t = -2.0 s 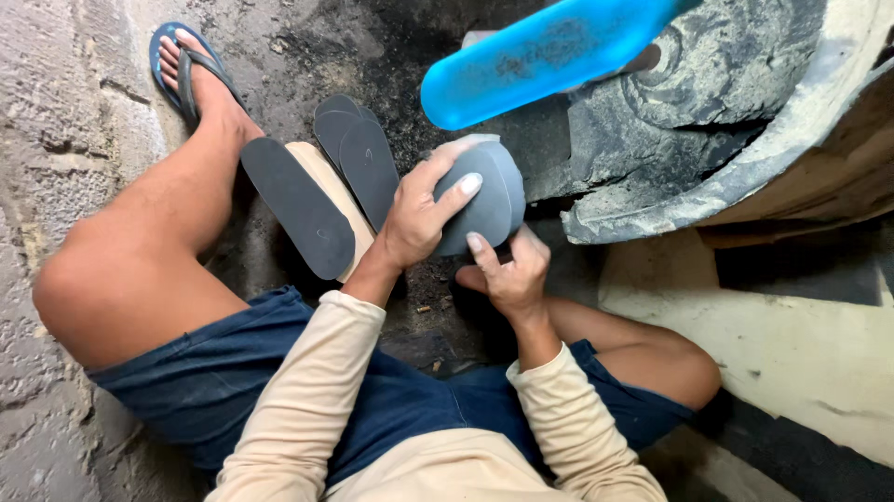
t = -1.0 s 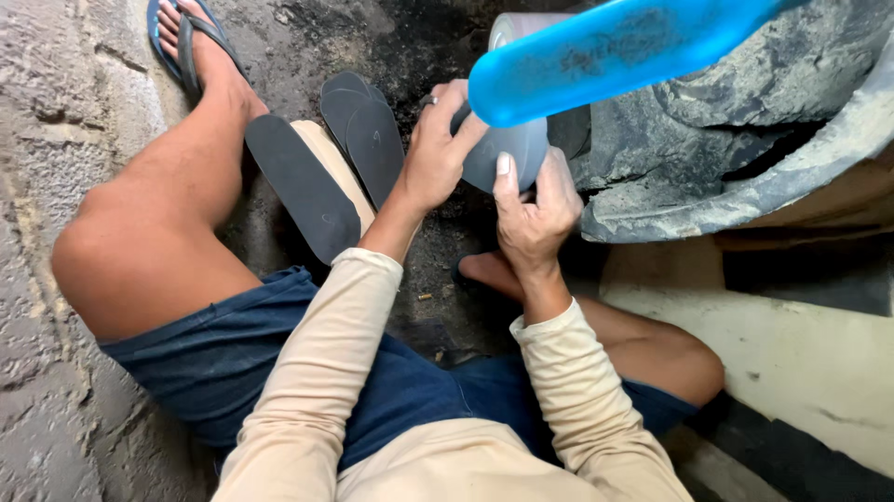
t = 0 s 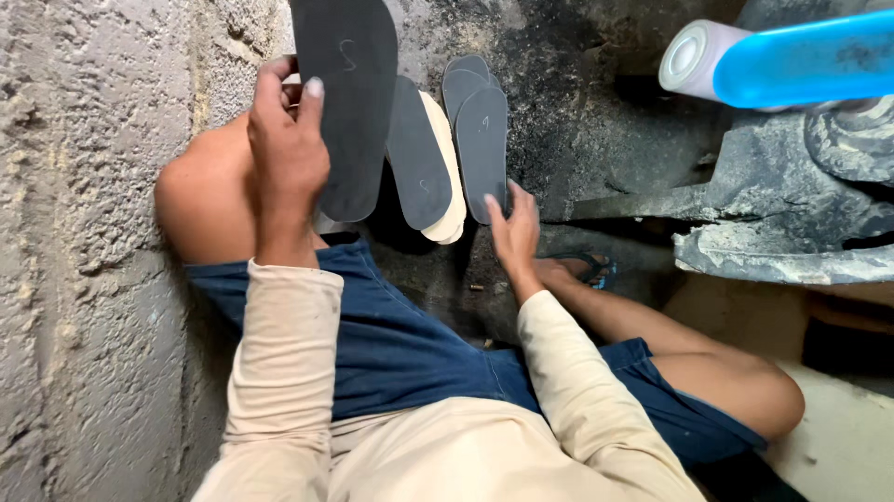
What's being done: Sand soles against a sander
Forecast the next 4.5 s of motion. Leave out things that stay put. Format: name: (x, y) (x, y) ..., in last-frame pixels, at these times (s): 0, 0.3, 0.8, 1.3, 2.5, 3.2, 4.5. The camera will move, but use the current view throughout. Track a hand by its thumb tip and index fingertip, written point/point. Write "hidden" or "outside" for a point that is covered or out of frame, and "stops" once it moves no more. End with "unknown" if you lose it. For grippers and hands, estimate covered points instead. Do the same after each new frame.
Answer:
dark gray sole marked 5: (348, 98) (371, 117) (423, 128) (486, 147) (543, 184) (516, 199) (512, 173)
dark gray sole marked 5: (418, 153) (422, 161) (523, 180) (569, 296) (572, 188) (550, 201) (543, 178)
left hand: (317, 86)/(305, 63) (342, 110)/(332, 97) (405, 110)/(393, 102) (473, 132)/(468, 115) (570, 180)/(542, 166) (563, 157)/(546, 96) (547, 125)/(538, 83)
right hand: (490, 197)/(511, 181) (397, 225)/(429, 169) (537, 246)/(523, 202) (624, 272)/(636, 262) (520, 259)/(569, 205) (511, 274)/(518, 219) (508, 256)/(535, 208)

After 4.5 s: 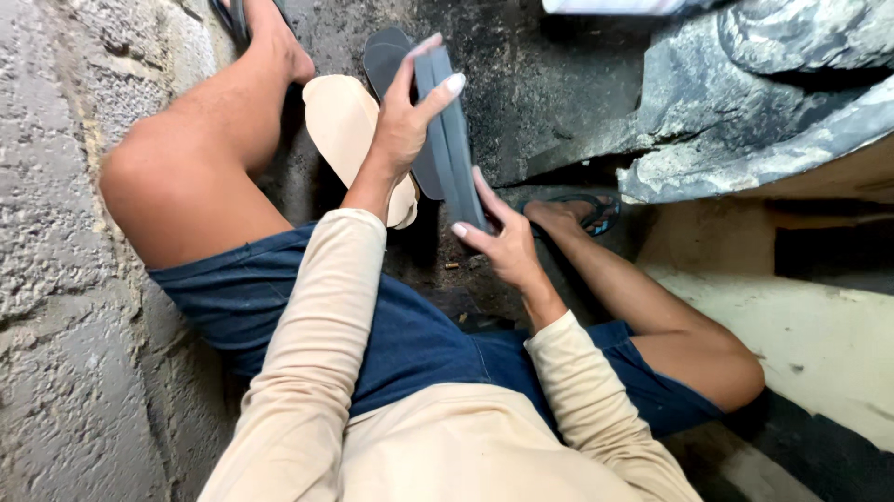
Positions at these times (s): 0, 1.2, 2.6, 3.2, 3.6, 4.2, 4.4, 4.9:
dark gray sole marked 5: (439, 139) (476, 80) (539, 149) (513, 168) (510, 119) (506, 137) (504, 122) (505, 138)
dark gray sole marked 5: (457, 137) (496, 85) (558, 150) (538, 165) (527, 121) (521, 136) (519, 121) (537, 115)
left hand: (456, 80)/(441, 39) (440, 17)/(471, 22) (527, 51)/(565, 61) (519, 87)/(535, 75) (495, 88)/(511, 75) (509, 94)/(522, 87) (500, 76)/(512, 81) (512, 22)/(523, 11)
right hand: (456, 227)/(474, 172) (494, 147)/(519, 158) (514, 249)/(561, 224) (520, 145)/(541, 153) (502, 119)/(537, 91) (493, 156)/(525, 128) (493, 141)/(521, 121) (512, 72)/(542, 66)

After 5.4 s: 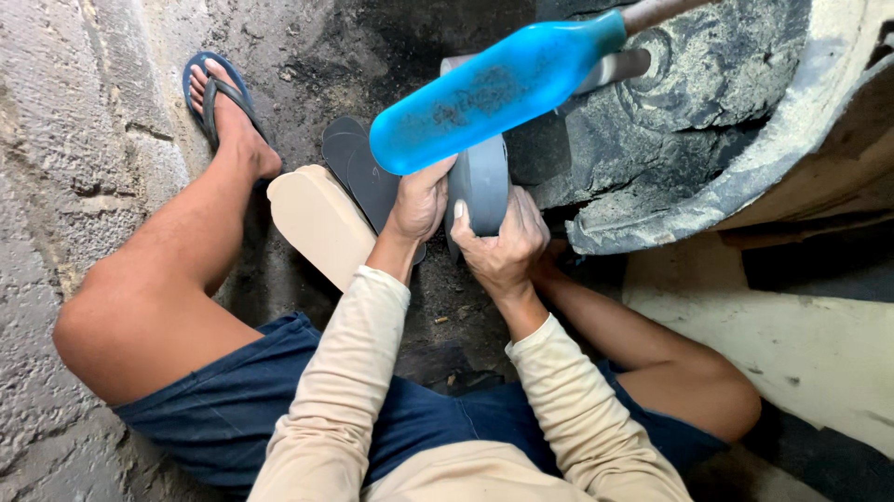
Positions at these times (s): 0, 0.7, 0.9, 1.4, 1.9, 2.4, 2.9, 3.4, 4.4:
dark gray sole marked 5: (471, 184) (471, 165) (471, 165) (433, 180) (430, 174) (424, 164) (433, 204) (436, 205) (435, 94)
dark gray sole marked 5: (493, 181) (491, 162) (487, 162) (447, 179) (447, 178) (445, 171) (447, 198) (450, 200) (443, 60)
left hand: (453, 149)/(458, 122) (450, 146)/(412, 148) (445, 147)/(457, 143) (428, 145)/(441, 154) (450, 150)/(411, 142) (454, 138)/(402, 141) (420, 136)/(399, 146) (418, 142)/(411, 148) (425, 59)/(433, 76)
right hand: (462, 204)/(491, 190) (465, 176)/(494, 181) (454, 158)/(481, 157) (428, 205)/(454, 178) (427, 230)/(458, 186) (434, 215)/(458, 182) (453, 265)/(478, 242) (456, 265)/(475, 250) (452, 153)/(479, 177)

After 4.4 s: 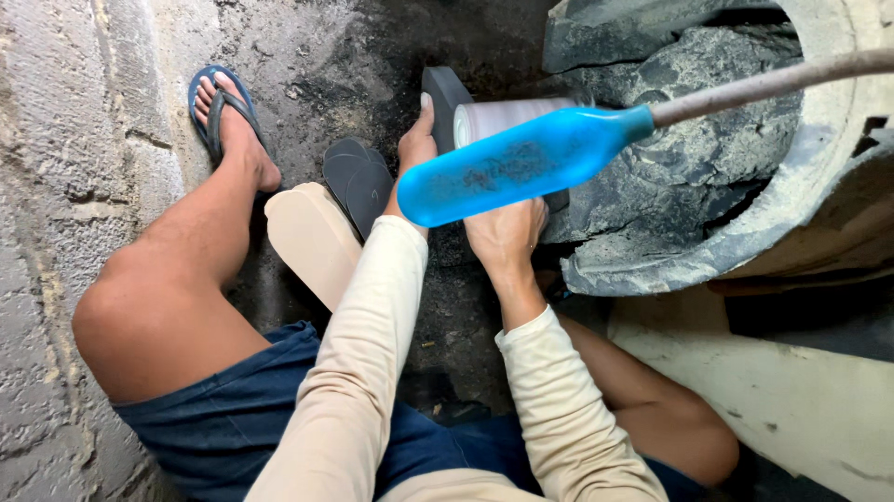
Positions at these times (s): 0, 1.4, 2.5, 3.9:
dark gray sole marked 5: (446, 125) (497, 279) (444, 285) (449, 252)
dark gray sole marked 5: (455, 95) (519, 277) (469, 271) (497, 225)
left hand: (437, 92)/(442, 106) (483, 218)/(485, 167) (458, 255)/(456, 207) (456, 224)/(471, 193)
right hand: (460, 185)/(484, 210) (491, 364)/(519, 348) (458, 271)/(475, 258) (463, 249)/(494, 251)

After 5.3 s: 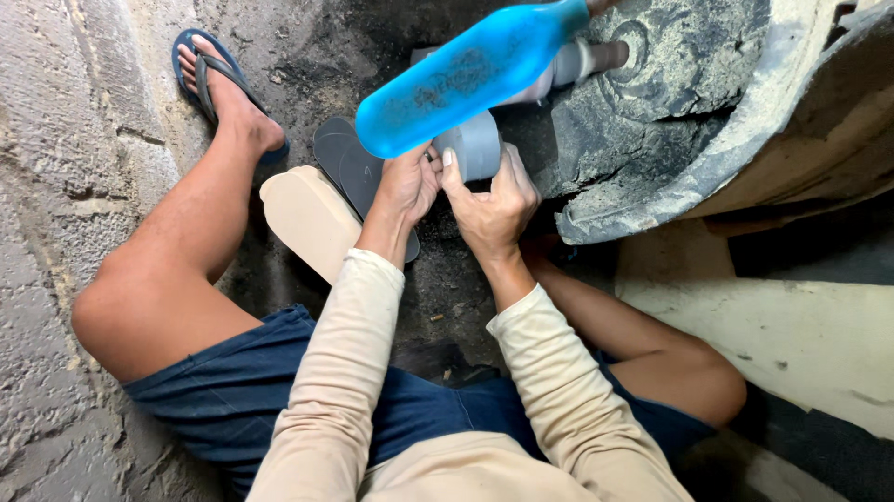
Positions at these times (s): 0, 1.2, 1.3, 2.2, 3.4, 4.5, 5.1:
dark gray sole marked 5: (462, 148) (395, 273) (382, 278) (324, 337) (410, 227) (791, 268) hidden
dark gray sole marked 5: (483, 145) (416, 254) (401, 259) (411, 258) (457, 222) (855, 265) hidden
left hand: (431, 117)/(436, 126) (347, 222)/(407, 190) (326, 227)/(398, 192) (244, 267)/(278, 248) (380, 152)/(396, 153) (320, 163)/(331, 151) (340, 223)/(329, 215)
right hand: (451, 152)/(480, 147) (463, 319)/(464, 288) (448, 328)/(449, 292) (455, 315)/(438, 295) (473, 273)/(474, 246) (883, 424)/outside unknown

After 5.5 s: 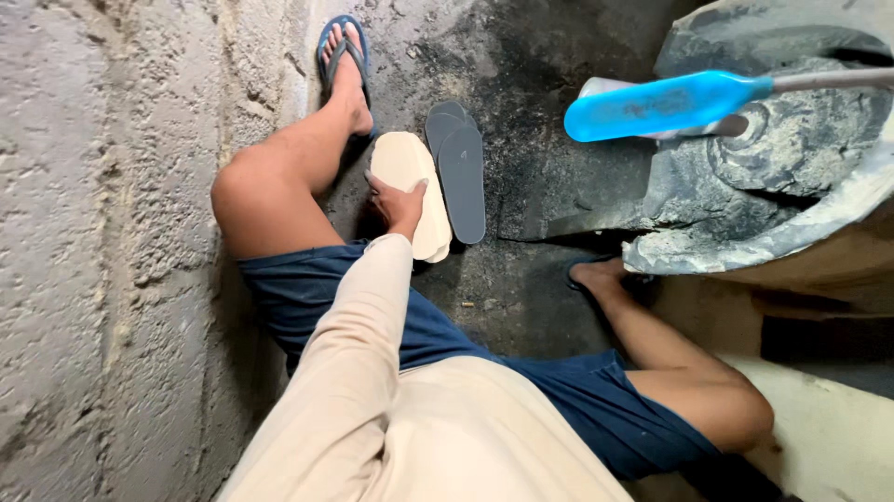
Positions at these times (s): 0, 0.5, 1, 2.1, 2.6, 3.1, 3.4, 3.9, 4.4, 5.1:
dark gray sole marked 9: (462, 184) (462, 184) (491, 178) (536, 128) (574, 113) (573, 202) (569, 197) (553, 114) (579, 160) (559, 173)
left hand: (420, 183)/(364, 173) (432, 182)/(366, 167) (476, 184)/(440, 147) (533, 104)/(532, 116) (570, 78)/(579, 95) (570, 134)/(581, 126) (571, 108)/(571, 113) (532, 62)/(534, 67) (558, 86)/(570, 89) (537, 105)/(537, 115)

